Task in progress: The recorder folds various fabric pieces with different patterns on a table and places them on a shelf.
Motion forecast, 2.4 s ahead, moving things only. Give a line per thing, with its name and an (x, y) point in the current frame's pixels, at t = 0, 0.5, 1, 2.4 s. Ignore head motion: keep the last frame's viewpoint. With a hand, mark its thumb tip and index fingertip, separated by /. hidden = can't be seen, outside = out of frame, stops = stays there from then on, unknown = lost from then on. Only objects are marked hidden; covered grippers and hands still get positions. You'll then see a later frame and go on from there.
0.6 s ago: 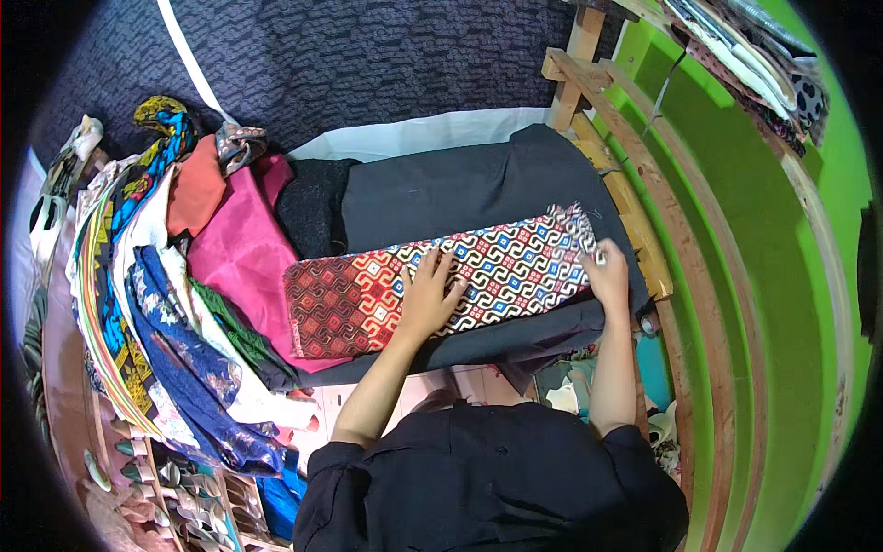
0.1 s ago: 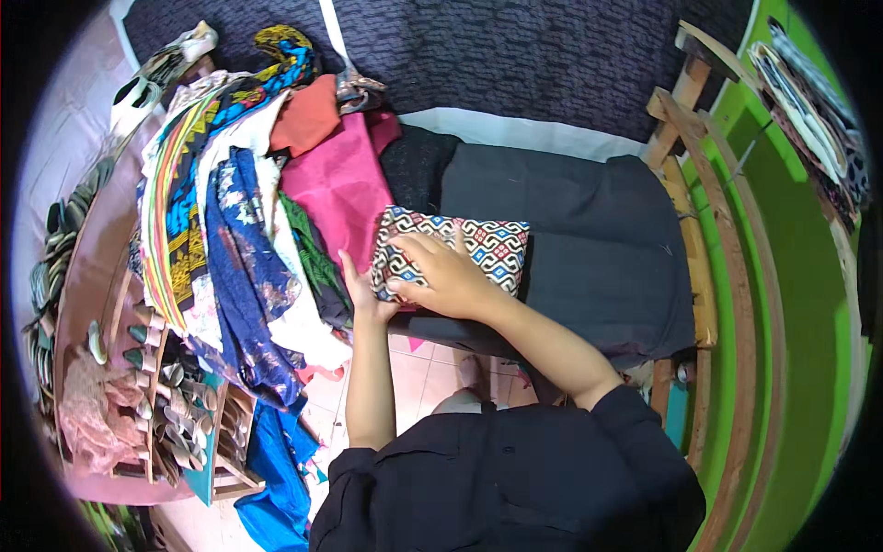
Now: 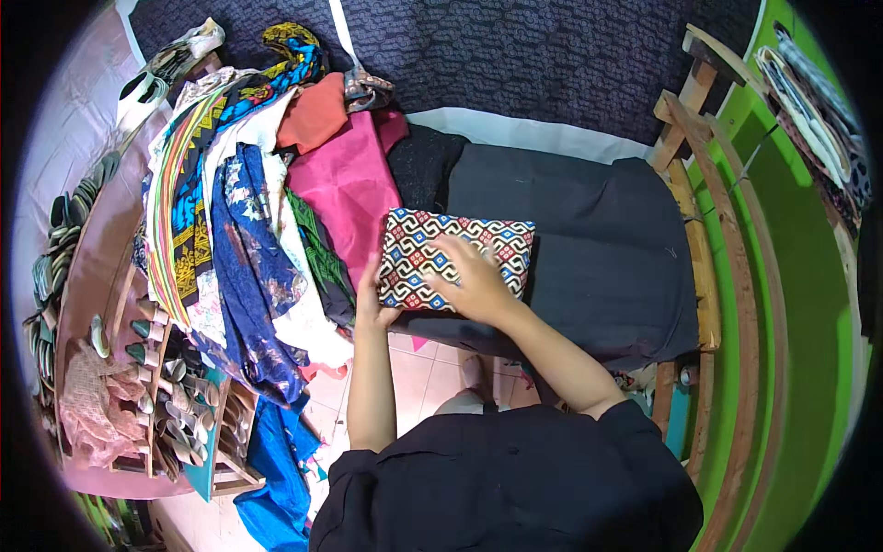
red, blue and cream geometric patterned fabric: (455, 262) (446, 256) (444, 259) (621, 244)
left hand: (373, 252)/(404, 245) (387, 255)/(370, 237) (459, 262)/(457, 230) (623, 231)/(633, 226)
right hand: (429, 279)/(436, 243) (492, 310)/(491, 272) (478, 278)/(478, 244) (669, 265)/(693, 260)

